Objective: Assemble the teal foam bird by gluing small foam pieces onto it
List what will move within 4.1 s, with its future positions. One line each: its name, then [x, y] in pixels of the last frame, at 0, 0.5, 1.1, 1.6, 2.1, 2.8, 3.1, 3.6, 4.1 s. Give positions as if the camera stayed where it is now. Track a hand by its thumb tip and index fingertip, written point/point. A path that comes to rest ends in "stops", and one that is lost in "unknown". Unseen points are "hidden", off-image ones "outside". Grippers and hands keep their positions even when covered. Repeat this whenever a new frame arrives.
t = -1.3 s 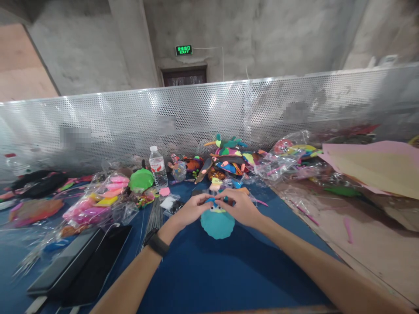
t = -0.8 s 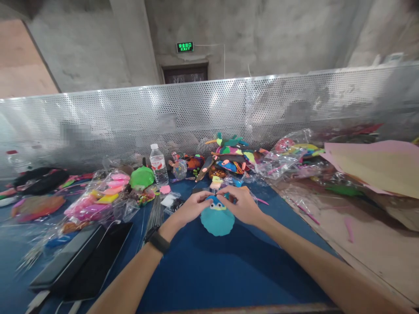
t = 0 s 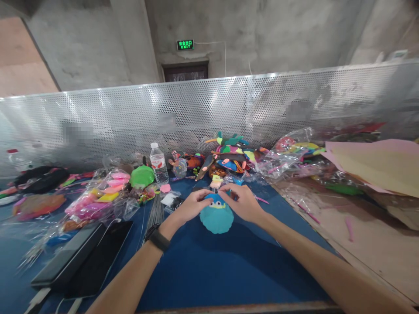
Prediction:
right hand: [221, 193]/[219, 195] [219, 195]/[217, 196] [219, 197]/[215, 195] [219, 196]/[219, 202] [225, 183]/[223, 188] [218, 198]/[216, 198] [218, 199]/[216, 199] [217, 200]/[213, 199] [219, 195]/[221, 204]

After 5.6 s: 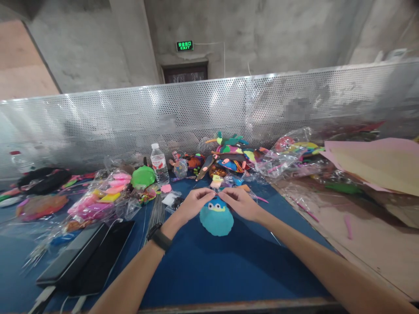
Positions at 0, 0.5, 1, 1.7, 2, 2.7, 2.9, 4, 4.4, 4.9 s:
teal foam bird: [217, 217] [215, 218] [215, 219] [217, 219] [216, 221] [216, 221] [216, 221] [216, 221] [217, 222] [219, 226]
left hand: [215, 195]/[218, 197] [218, 197]/[218, 197] [217, 198]/[217, 196] [208, 190]/[211, 198] [186, 200]/[184, 200] [213, 199]/[216, 202] [216, 199]/[218, 206] [201, 202]/[204, 200] [211, 204]/[212, 210] [215, 211]/[214, 208]
right hand: [220, 194]/[227, 205] [220, 195]/[231, 207] [219, 196]/[232, 205] [217, 198]/[226, 207] [218, 199]/[220, 207] [218, 201]/[213, 199] [217, 201]/[214, 200] [221, 194]/[216, 193] [220, 197]/[226, 206] [219, 198]/[219, 205]

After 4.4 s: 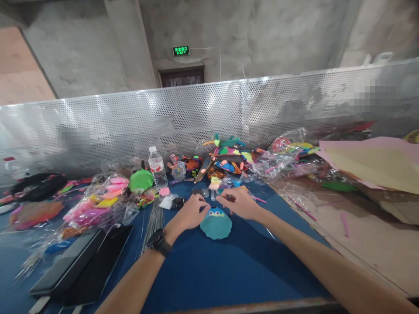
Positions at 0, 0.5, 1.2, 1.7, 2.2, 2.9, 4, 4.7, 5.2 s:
teal foam bird: [216, 224] [218, 228] [218, 227] [214, 218] stops
left hand: [210, 206]/[211, 212] [214, 213]/[213, 210] [215, 209]/[215, 206] [211, 200]/[212, 200] [211, 195]/[212, 195] [211, 196]/[213, 195] [215, 199]/[215, 196] [212, 197]/[212, 195] [214, 196]/[215, 196]
right hand: [218, 199]/[224, 208] [218, 199]/[218, 207] [218, 201]/[215, 199] [218, 198]/[213, 196] [214, 205]/[211, 203] [215, 203]/[211, 201] [215, 203]/[212, 200] [218, 199]/[216, 192] [216, 199]/[216, 197]

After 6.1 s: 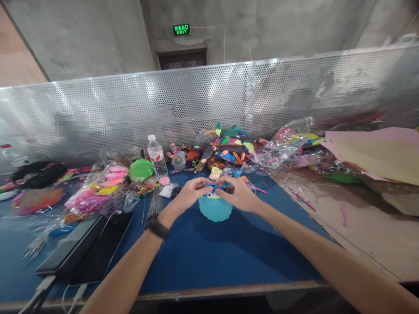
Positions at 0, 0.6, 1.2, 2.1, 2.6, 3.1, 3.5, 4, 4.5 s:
teal foam bird: [215, 205] [216, 205] [216, 205] [216, 205] [215, 206] [218, 212] stops
left hand: [215, 189]/[215, 186] [215, 190]/[215, 186] [216, 191]/[215, 186] [215, 190]/[213, 186] [215, 190]/[213, 186] [187, 187]/[193, 187] [200, 194]/[199, 194] [214, 187]/[213, 195] [215, 188]/[215, 194]
right hand: [216, 191]/[215, 188] [216, 190]/[215, 188] [217, 185]/[214, 188] [217, 186]/[214, 189] [217, 186]/[213, 189] [218, 194]/[218, 200] [219, 191]/[217, 192] [214, 192]/[213, 192] [215, 190]/[214, 191]

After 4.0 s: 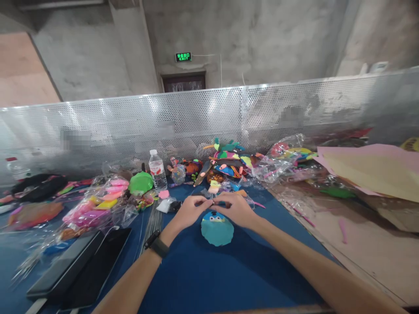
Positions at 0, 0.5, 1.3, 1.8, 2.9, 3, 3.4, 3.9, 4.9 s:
teal foam bird: [217, 229] [217, 229] [217, 229] [217, 229] [217, 229] [217, 229] [217, 229] [217, 229] [223, 241]
left hand: [212, 201]/[212, 210] [214, 202]/[213, 209] [205, 210]/[204, 213] [205, 207]/[206, 212] [213, 202]/[212, 209] [214, 203]/[215, 206] [215, 204]/[213, 212] [212, 203]/[211, 215] [217, 216]/[214, 222]
right hand: [213, 206]/[211, 207] [214, 204]/[212, 206] [216, 202]/[213, 201] [215, 207]/[219, 211] [214, 208]/[212, 202] [214, 209]/[211, 201] [213, 212]/[209, 202] [217, 199]/[219, 212] [216, 207]/[216, 212]

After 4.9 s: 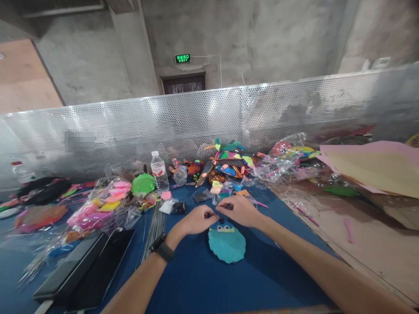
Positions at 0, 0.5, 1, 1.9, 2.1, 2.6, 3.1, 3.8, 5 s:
teal foam bird: [227, 242] [230, 249] [231, 248] [231, 249] [232, 247] [232, 241] [221, 221] [217, 217] [218, 219]
left hand: [219, 217]/[217, 223] [226, 227]/[225, 227] [227, 263]/[228, 223] [216, 272]/[223, 220] [217, 268]/[222, 224] [226, 250]/[222, 225] [221, 211]/[221, 210] [216, 205]/[217, 209] [216, 207]/[217, 210]
right hand: [218, 207]/[219, 212] [218, 208]/[225, 217] [219, 206]/[228, 218] [218, 206]/[224, 219] [218, 205]/[223, 218] [219, 200]/[220, 211] [224, 192]/[221, 190] [221, 198]/[218, 201] [218, 204]/[216, 209]

